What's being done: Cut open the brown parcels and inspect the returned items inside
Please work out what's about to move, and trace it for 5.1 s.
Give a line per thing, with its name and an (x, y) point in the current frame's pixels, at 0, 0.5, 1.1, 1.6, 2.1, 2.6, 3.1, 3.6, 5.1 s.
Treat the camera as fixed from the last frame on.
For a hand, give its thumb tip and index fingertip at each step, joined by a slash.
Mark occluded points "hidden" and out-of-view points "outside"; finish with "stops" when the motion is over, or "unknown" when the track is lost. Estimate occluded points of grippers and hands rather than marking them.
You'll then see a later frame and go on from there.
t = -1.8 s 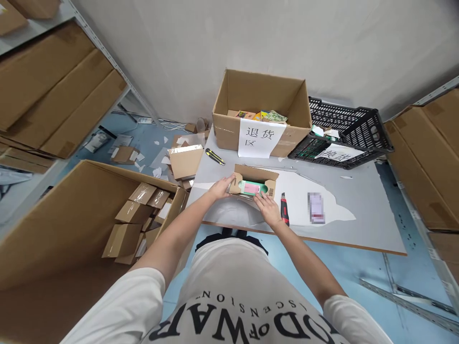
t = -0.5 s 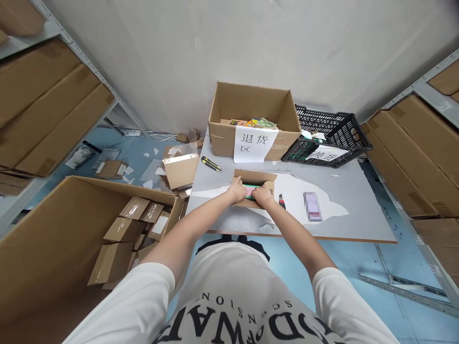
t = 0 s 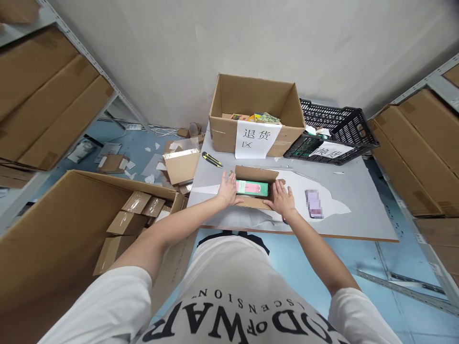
small open brown cardboard box: (255, 187) (255, 189) (254, 188) (255, 186) (255, 183) (250, 170) stops
green and pink product box: (252, 188) (252, 188) (248, 188) (248, 187) (251, 183) (269, 162) (276, 198) (261, 203) (269, 200)
left hand: (244, 200)/(242, 180) (240, 205)/(232, 178) (240, 207)/(236, 181) (230, 194)/(234, 196) (231, 192)/(236, 195) (227, 182)/(233, 184) (228, 179)/(236, 174) (247, 207)/(250, 193) (259, 206)/(264, 205)
right hand: (265, 198)/(272, 184) (266, 203)/(277, 184) (265, 195)/(261, 188) (264, 194)/(259, 185) (260, 189)/(257, 174) (283, 173)/(279, 151) (289, 207)/(280, 190) (267, 208)/(260, 193) (276, 212)/(266, 209)

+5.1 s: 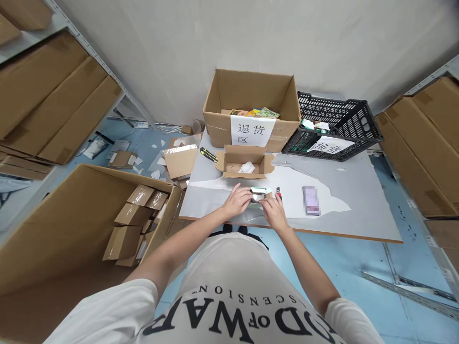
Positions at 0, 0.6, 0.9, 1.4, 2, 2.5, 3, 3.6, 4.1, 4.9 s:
green and pink product box: (258, 195) (255, 199) (256, 198) (253, 199) (254, 198) (256, 191) (253, 189) (249, 185) stops
cream thermos bottle with pale blue lid: hidden (257, 196) (257, 196) (255, 195) (255, 193) (267, 179) (270, 179) (262, 192) (267, 190) (269, 186)
left hand: (249, 200)/(254, 200) (254, 213)/(257, 186) (254, 210)/(254, 186) (257, 210)/(256, 188) (258, 205)/(256, 186) (257, 204)/(249, 177) (267, 207)/(260, 175) (249, 202)/(269, 203) (259, 214)/(257, 190) (250, 208)/(258, 192)
right hand: (266, 207)/(257, 204) (262, 213)/(256, 211) (263, 206)/(261, 199) (254, 202)/(259, 190) (256, 197)/(260, 187) (272, 179)/(277, 168) (278, 159)/(282, 153) (287, 170)/(272, 164) (282, 172)/(279, 160) (305, 166)/(290, 151)

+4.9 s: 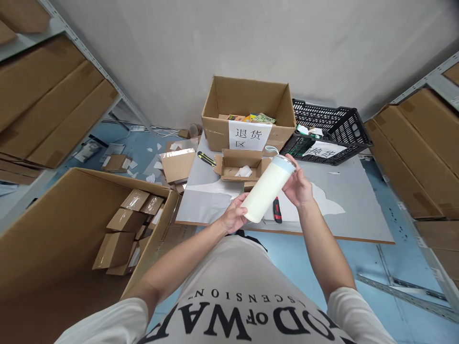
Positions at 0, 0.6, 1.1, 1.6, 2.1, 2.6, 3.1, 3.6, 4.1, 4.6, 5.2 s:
green and pink product box: (249, 186) (249, 186) (249, 186) (249, 186) (249, 186) (243, 194) (246, 193) stops
cream thermos bottle with pale blue lid: (267, 189) (266, 188) (261, 187) (259, 191) (263, 190) (263, 183) (253, 189) (249, 195) stops
left hand: (248, 210)/(255, 195) (250, 211)/(250, 197) (242, 205)/(248, 199) (240, 204)/(255, 207) (242, 206)/(250, 210) (249, 211)/(243, 183) (250, 204)/(245, 183) (247, 205)/(245, 184) (245, 203)/(245, 188) (245, 202)/(245, 190) (245, 202)/(250, 191)
right hand: (300, 170)/(286, 155) (287, 171)/(283, 159) (286, 173)/(280, 160) (280, 176)/(280, 166) (284, 175)/(286, 167) (276, 188)/(284, 178) (259, 199)/(262, 190) (253, 201)/(253, 196) (256, 197)/(251, 196) stops

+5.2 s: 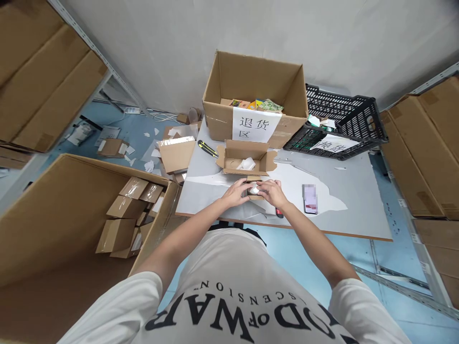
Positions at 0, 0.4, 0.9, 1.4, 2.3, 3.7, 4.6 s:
left hand: (249, 198)/(254, 186) (248, 199)/(255, 187) (248, 199)/(255, 187) (250, 199)/(252, 187) (251, 189)/(252, 180) (251, 194)/(252, 180) (250, 200)/(249, 179)
right hand: (258, 192)/(256, 190) (263, 191)/(270, 178) (276, 188)/(273, 185) (255, 200)/(255, 185) (253, 197)/(260, 175) (253, 199)/(255, 178) (250, 199)/(248, 184)

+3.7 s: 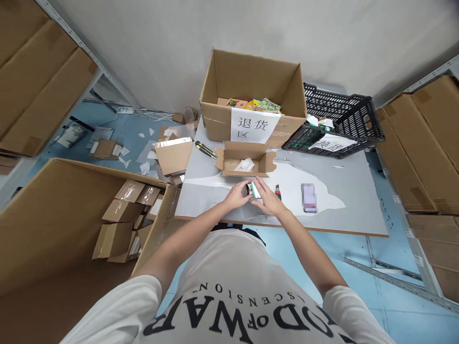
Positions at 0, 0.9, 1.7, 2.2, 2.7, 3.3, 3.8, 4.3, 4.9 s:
green and pink product box: (253, 191) (250, 192) (247, 191) (258, 189) (364, 119) (340, 125) (329, 127) (337, 117) (318, 110)
left hand: (252, 196)/(252, 181) (250, 202)/(248, 181) (237, 204)/(241, 186) (223, 194)/(225, 179) (252, 182)/(245, 161) (251, 183)/(240, 168) (255, 186)/(245, 170) (256, 190)/(248, 173) (251, 191)/(240, 174)
right hand: (253, 201)/(255, 180) (250, 201)/(247, 186) (246, 199)/(244, 183) (259, 193)/(259, 176) (378, 116)/(400, 93) (342, 120)/(355, 116) (327, 130)/(341, 121) (328, 132)/(335, 124) (324, 145)/(333, 133)

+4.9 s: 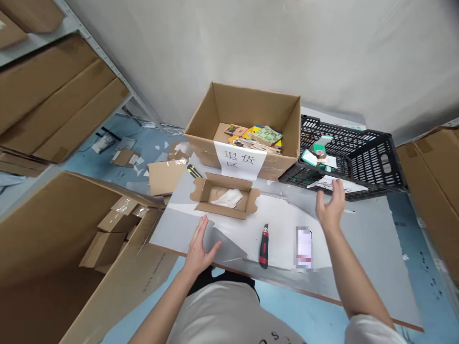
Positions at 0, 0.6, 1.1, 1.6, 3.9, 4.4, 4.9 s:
taped brown parcel: (141, 211) (141, 211) (141, 211) (141, 211) (137, 202) (133, 203) (97, 212)
left hand: (219, 241)/(209, 219) (193, 257)/(182, 236) (122, 269)/(108, 250) outside unknown
right hand: (320, 193)/(333, 179) (244, 255)/(250, 236) (182, 254)/(183, 234) (77, 236)/(93, 212) (126, 205)/(135, 195) (124, 205)/(128, 196) (85, 215)/(90, 203)

